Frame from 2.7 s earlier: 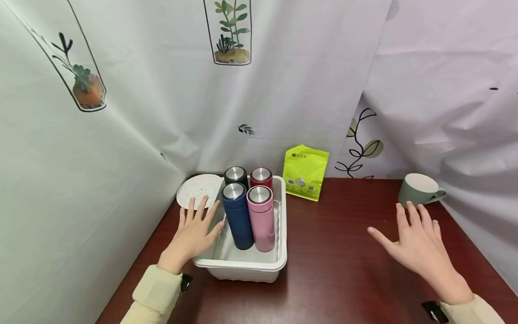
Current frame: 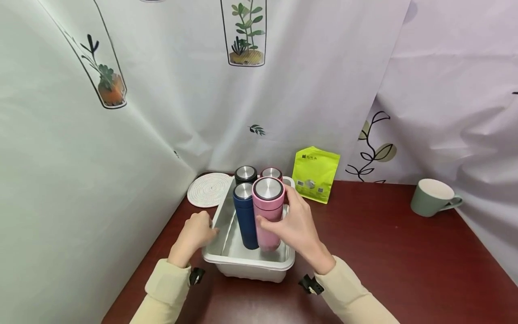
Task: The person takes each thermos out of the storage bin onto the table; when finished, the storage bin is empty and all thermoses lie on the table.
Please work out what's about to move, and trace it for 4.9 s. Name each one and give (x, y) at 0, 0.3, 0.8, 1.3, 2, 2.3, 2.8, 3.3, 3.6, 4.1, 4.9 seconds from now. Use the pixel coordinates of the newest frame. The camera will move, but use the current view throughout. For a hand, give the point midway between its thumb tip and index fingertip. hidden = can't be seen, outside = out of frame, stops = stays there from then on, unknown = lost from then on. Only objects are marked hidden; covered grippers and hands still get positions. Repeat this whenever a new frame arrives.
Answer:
pink thermos: (269, 214) (272, 210) (293, 187) (317, 180) (317, 191) (318, 194) (314, 194) (314, 189) stops
red thermos: (271, 176) (271, 176) (271, 176) (271, 176) (271, 176) (271, 176) (271, 176) (271, 176) (271, 176) (271, 176) (264, 197)
right hand: (264, 204) (268, 198) (298, 175) (325, 173) (323, 182) (323, 184) (324, 186) (329, 195) (315, 193) (290, 188) (270, 188)

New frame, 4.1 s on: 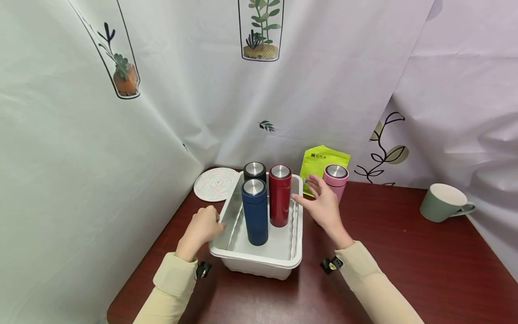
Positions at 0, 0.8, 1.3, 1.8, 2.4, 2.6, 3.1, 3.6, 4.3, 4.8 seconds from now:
red thermos: (280, 196) (280, 196) (281, 198) (285, 198) (297, 181) (303, 179) (327, 177) (345, 190) (363, 201) (367, 204)
right hand: (299, 187) (279, 186) (278, 187) (283, 187) (296, 173) (303, 171) (327, 169) (344, 182) (361, 194) (369, 195)

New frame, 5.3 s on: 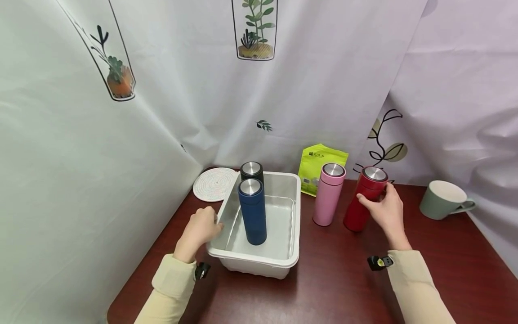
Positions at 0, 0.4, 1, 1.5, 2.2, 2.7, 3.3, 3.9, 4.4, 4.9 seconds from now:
right hand: (370, 190) (371, 191) (374, 192) (385, 194) (352, 200) (320, 199) (287, 199) (261, 205) (254, 206) (249, 206)

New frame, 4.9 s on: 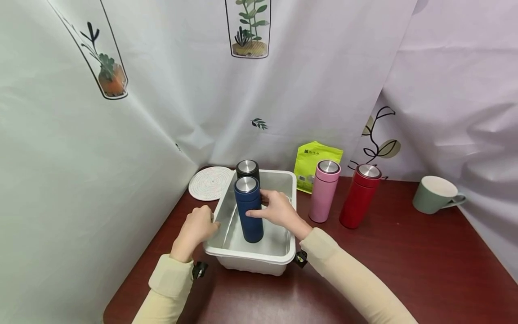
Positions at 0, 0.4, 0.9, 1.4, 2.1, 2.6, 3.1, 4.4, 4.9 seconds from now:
blue thermos: (249, 210) (251, 211) (255, 212) (258, 209) (273, 197) (287, 189) (308, 189) (349, 206) (366, 211)
right hand: (245, 205) (247, 204) (249, 204) (254, 202) (271, 190) (289, 182) (311, 182) (353, 203) (372, 210)

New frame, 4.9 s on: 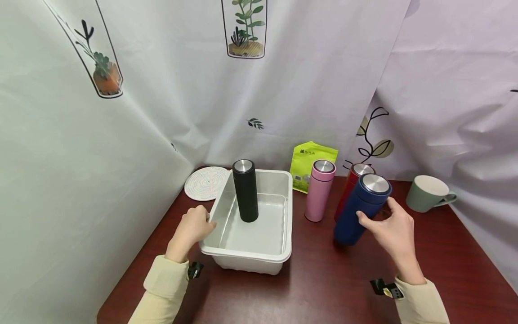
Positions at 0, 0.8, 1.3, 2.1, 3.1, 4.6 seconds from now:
blue thermos: (361, 210) (388, 207) (392, 203) stops
right hand: (366, 209) (394, 203) (397, 199) (402, 200) (403, 209) (345, 201)

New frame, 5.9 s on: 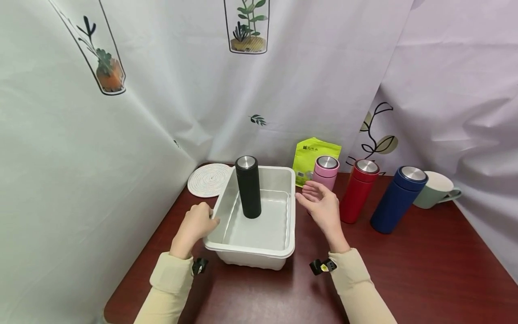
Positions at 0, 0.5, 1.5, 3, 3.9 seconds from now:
right hand: (299, 189) (283, 185) (266, 181) (246, 183) (249, 188)

